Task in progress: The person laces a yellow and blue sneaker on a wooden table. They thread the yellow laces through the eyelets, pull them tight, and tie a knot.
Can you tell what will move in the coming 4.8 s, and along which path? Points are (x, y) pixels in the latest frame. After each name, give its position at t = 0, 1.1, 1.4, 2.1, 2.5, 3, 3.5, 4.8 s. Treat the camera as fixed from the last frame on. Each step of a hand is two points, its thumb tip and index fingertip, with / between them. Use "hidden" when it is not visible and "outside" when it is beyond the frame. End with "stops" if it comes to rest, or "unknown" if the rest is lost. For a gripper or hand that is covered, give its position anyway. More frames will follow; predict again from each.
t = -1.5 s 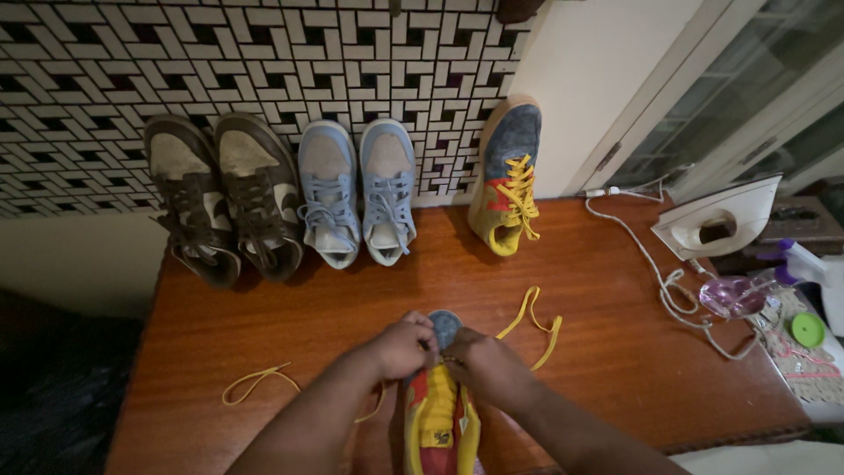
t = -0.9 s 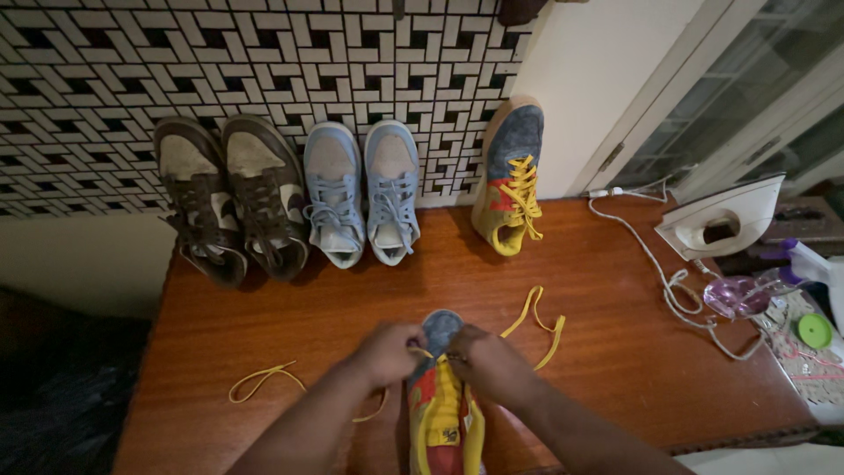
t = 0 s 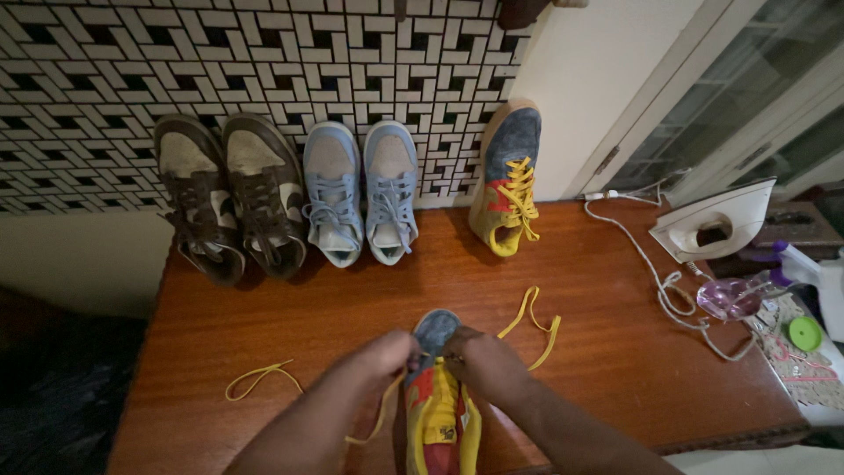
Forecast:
yellow, blue and red sneaker: (439, 400) (435, 401) (435, 399) (438, 406) (433, 400) (435, 402) (435, 403) outside
yellow shoelace: (438, 359) (435, 365) (433, 361) (435, 362) (427, 360) (429, 361) (430, 361) (411, 364)
left hand: (416, 350)/(416, 364) (410, 364)/(414, 349) (398, 363)/(401, 356) (433, 376)/(407, 345) (400, 356)/(407, 361) (405, 357)/(406, 351) (408, 353)/(407, 349) (333, 267)/(336, 270)
right hand: (448, 368)/(448, 358) (444, 367)/(454, 353) (450, 374)/(453, 353) (459, 350)/(458, 353) (458, 345)/(457, 347) (448, 348)/(452, 350) (449, 346)/(452, 350) (499, 266)/(493, 273)

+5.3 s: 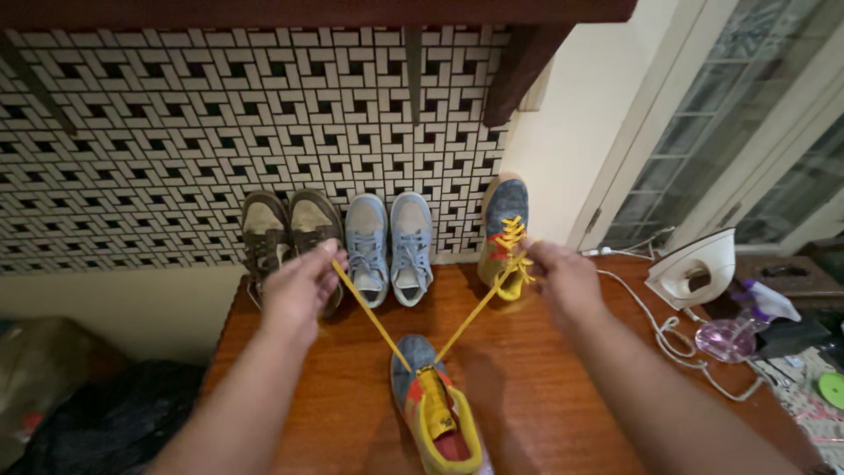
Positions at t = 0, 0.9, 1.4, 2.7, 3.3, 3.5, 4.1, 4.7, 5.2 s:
yellow, blue and red sneaker: (437, 406) (437, 406) (437, 406) (437, 406) (451, 414) (455, 414) (455, 420) stops
yellow shoelace: (425, 367) (456, 275) (480, 202) (438, 386) (441, 366) (444, 367) (446, 371) (454, 370) (454, 374)
left hand: (330, 249)/(336, 251) (443, 13)/(450, 43) outside (353, 146)/(350, 159) (429, 365)/(424, 375) (439, 382)/(430, 382) (436, 363)/(433, 367) (443, 381)/(446, 384) (445, 380)/(443, 384)
right hand: (532, 245)/(521, 249) (570, 10)/(556, 31) outside (579, 110)/(564, 110) (454, 375)/(472, 382) (459, 381)/(469, 375) (466, 382)/(464, 380) stops

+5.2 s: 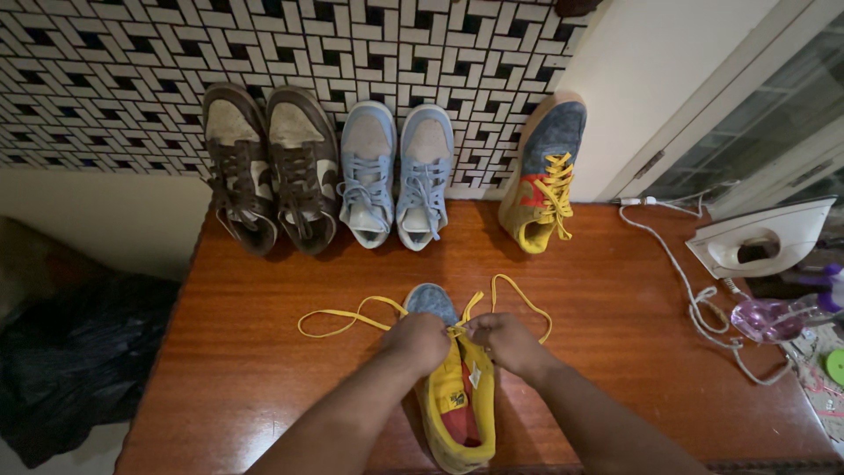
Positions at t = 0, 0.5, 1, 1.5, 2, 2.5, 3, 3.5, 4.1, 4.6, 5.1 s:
yellow shoelace: (454, 329) (457, 327) (460, 325) (460, 323) (465, 330) (476, 334) (466, 323) (476, 335) (457, 325) stops
left hand: (443, 336)/(439, 338) (457, 335)/(446, 334) (457, 338)/(453, 341) (455, 334)/(453, 338) (452, 338)/(451, 336) (449, 337)/(445, 338) (451, 335)/(447, 336) (444, 334)/(439, 339) (444, 338)/(443, 333) (430, 344)/(437, 327) (432, 341)/(444, 321)
right hand: (468, 332)/(463, 337) (470, 332)/(463, 337) (469, 333)/(462, 336) (467, 331)/(461, 334) (486, 330)/(482, 334) (574, 350)/(571, 354) (467, 330)/(475, 338) (606, 355)/(607, 360) (463, 331)/(473, 334) (546, 365)/(544, 362) (464, 322)/(467, 334)

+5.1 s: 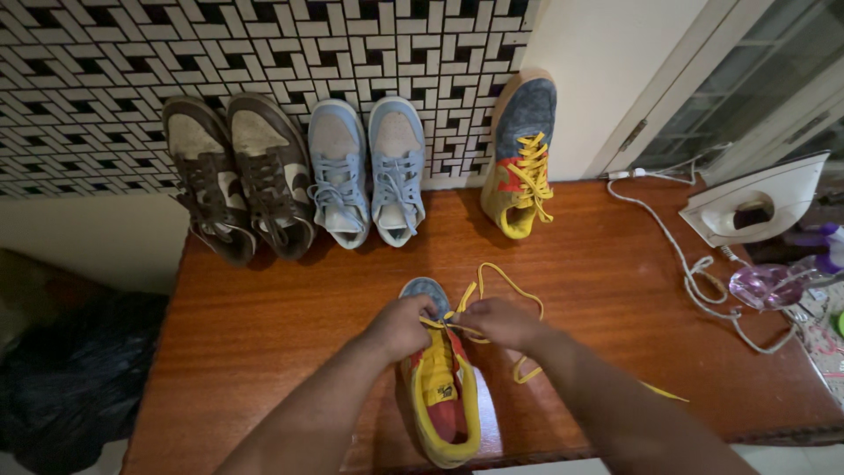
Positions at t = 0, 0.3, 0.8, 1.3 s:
right hand: (453, 318)/(459, 330) (455, 323)/(461, 336) (491, 326)/(495, 332) (498, 353)/(486, 355)

